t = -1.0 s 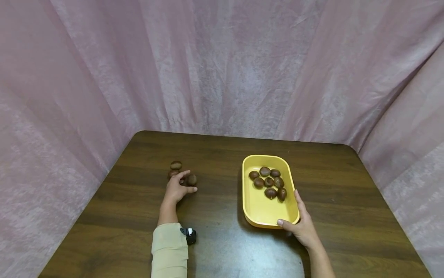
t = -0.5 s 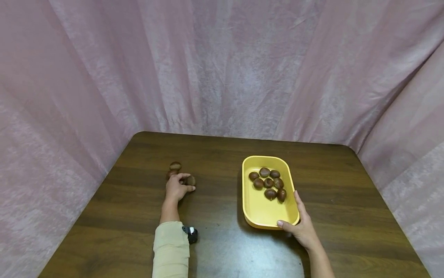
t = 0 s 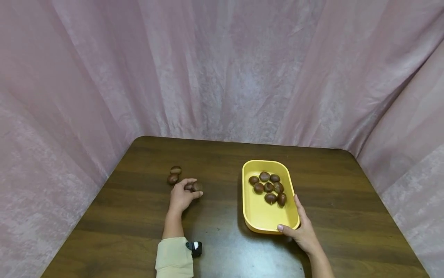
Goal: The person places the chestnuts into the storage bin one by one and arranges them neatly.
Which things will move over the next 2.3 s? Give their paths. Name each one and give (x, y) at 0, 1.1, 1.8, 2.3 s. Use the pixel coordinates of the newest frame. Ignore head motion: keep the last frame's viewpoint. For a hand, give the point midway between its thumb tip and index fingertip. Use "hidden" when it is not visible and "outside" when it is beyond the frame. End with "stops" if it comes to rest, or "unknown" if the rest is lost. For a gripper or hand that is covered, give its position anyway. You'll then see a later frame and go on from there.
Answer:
brown chestnut: (197, 187) (222, 182) (239, 182) (249, 182)
left hand: (197, 186) (223, 182) (240, 183) (248, 184)

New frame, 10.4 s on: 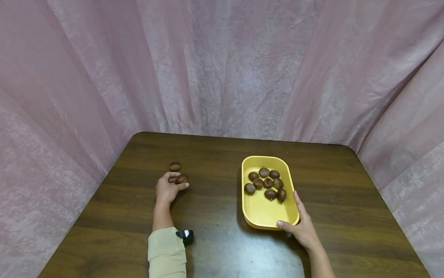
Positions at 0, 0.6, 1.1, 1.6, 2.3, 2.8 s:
brown chestnut: (182, 179) (196, 181) (210, 181) (222, 179) (241, 181) (255, 183)
left hand: (182, 178) (197, 180) (211, 181) (222, 179) (239, 182) (252, 184)

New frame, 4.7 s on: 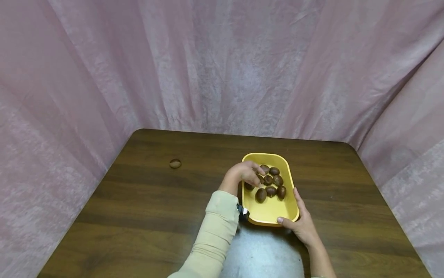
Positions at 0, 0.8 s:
left hand: (260, 180) (237, 172)

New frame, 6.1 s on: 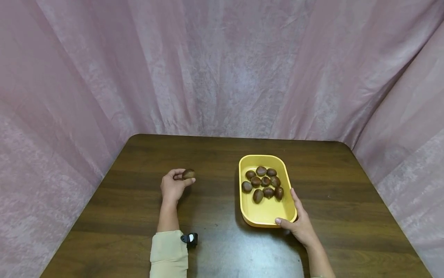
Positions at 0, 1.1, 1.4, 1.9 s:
brown chestnut: (188, 174) (221, 181) (227, 180) (241, 178)
left hand: (188, 175) (219, 182) (225, 180) (240, 179)

